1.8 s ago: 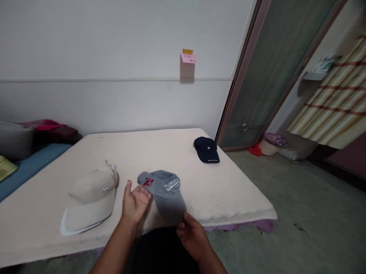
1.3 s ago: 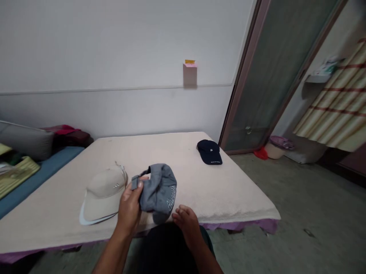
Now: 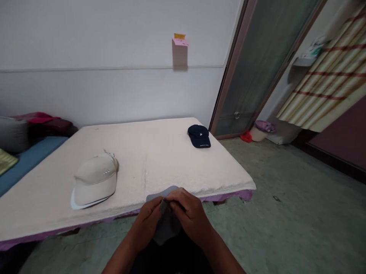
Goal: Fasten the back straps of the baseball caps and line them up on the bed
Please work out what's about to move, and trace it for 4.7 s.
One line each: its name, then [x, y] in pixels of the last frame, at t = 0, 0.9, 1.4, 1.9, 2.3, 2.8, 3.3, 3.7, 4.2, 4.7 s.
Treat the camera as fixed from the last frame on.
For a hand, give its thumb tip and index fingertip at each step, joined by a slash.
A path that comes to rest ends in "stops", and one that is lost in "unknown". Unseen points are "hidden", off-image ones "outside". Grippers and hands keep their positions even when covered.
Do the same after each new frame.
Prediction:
gray "Always" baseball cap: [166, 218] [165, 223] [164, 226] [164, 224] [163, 225] [162, 226] [162, 225] [162, 226] [162, 225] [159, 214]
left hand: [166, 202]/[170, 211] [165, 205]/[171, 213] [164, 208]/[168, 219] [163, 207]/[166, 219] [163, 205]/[169, 216] [161, 207]/[161, 219] [160, 204]/[165, 214] [161, 204]/[166, 214] [157, 205]/[161, 212] [134, 188]/[138, 193]
right hand: [174, 202]/[166, 201] [170, 200]/[169, 204] [169, 203]/[164, 206] [170, 208]/[163, 207] [167, 202]/[166, 202] [168, 206]/[165, 210] [165, 201]/[165, 200] [166, 201]/[159, 202] [165, 200]/[162, 208] [184, 179]/[181, 185]

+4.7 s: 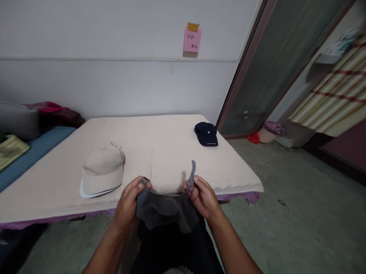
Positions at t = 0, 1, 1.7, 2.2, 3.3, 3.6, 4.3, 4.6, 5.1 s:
gray "Always" baseball cap: [167, 209] [174, 220] [110, 147] hidden [101, 169] stops
navy baseball cap: [206, 134] [206, 134] [206, 134] [206, 134] [206, 134] [199, 139] [174, 156] [157, 163] [157, 181]
left hand: [145, 182]/[148, 187] [135, 234]/[148, 232] [82, 137]/[81, 134] unknown
right hand: [195, 176]/[191, 182] [194, 176]/[190, 174] [181, 180]/[177, 177] [176, 186]/[174, 183] [214, 145]/[211, 145] unknown

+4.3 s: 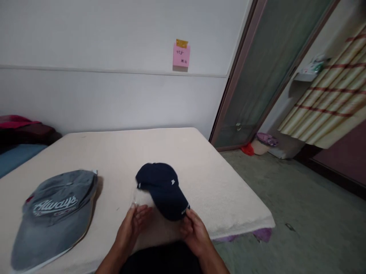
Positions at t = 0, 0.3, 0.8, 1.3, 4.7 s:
navy baseball cap: [162, 188] [136, 205] [129, 251] outside [51, 216]
left hand: [135, 204]/[146, 207] [102, 190]/[110, 182] [123, 263]/[132, 248] outside outside
right hand: [186, 209]/[187, 214] [170, 233]/[170, 240] [181, 255]/[178, 251] outside [157, 246]/[154, 250]

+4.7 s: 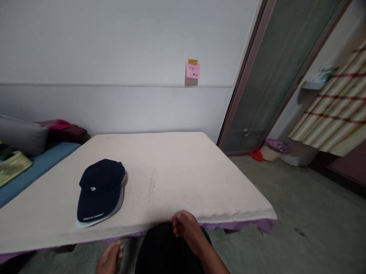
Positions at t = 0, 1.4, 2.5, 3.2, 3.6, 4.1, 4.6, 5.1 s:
navy baseball cap: [102, 189] [102, 189] [102, 189] [102, 189] [102, 189] [105, 186] [121, 180] [122, 180]
beige baseball cap: hidden hidden hidden hidden hidden [96, 219] [104, 209] [113, 205]
pale blue baseball cap: [81, 225] [81, 225] hidden hidden hidden [83, 224] [95, 211] [101, 209]
left hand: [119, 235]/[119, 247] [137, 164]/[161, 193] [84, 218]/[79, 218] [97, 207]/[88, 207] [101, 208]/[94, 202] [97, 192]/[94, 191] [109, 185]/[108, 182] [115, 181]/[108, 186]
right hand: [177, 212]/[175, 217] [250, 156]/[215, 187] [186, 224]/[185, 229] [196, 228]/[195, 232] stops

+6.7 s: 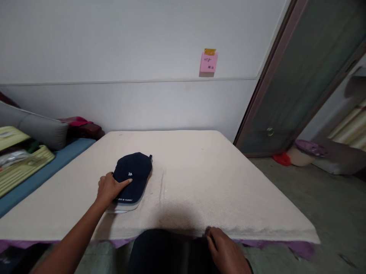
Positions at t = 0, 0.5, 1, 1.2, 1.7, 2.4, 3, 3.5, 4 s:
navy baseball cap: [132, 177] [132, 173] [126, 163] [170, 173] [198, 193] [190, 198] [198, 202] [201, 198] [200, 199]
left hand: [130, 179]/[116, 176] [116, 168]/[118, 171] [110, 163]/[116, 162] [150, 168]/[154, 165] [180, 177]/[188, 179] [179, 196]/[184, 186] [194, 181]/[197, 182] [197, 177]/[199, 177] [195, 178]/[197, 182]
right hand: [210, 236]/[209, 241] [211, 237]/[209, 240] [208, 228]/[208, 236] [210, 194]/[203, 202] [214, 184]/[209, 177] [206, 177]/[201, 178] [212, 174]/[207, 177] [209, 174]/[210, 179] [204, 178]/[206, 182]

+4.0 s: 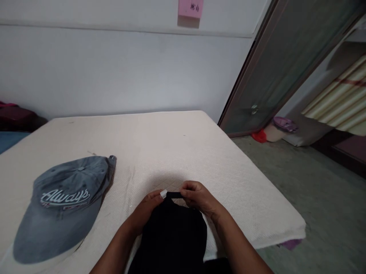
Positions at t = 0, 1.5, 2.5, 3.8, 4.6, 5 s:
navy baseball cap: [173, 231] [174, 242] [172, 244] [172, 247] stops
left hand: [167, 194]/[170, 199] [169, 201]/[175, 212] [167, 202]/[178, 205] [171, 213]/[176, 211] [169, 209]/[174, 210] [166, 207]/[173, 206]
right hand: [181, 190]/[184, 193] [181, 201]/[182, 205] [177, 197]/[180, 204] [176, 205]/[175, 201] stops

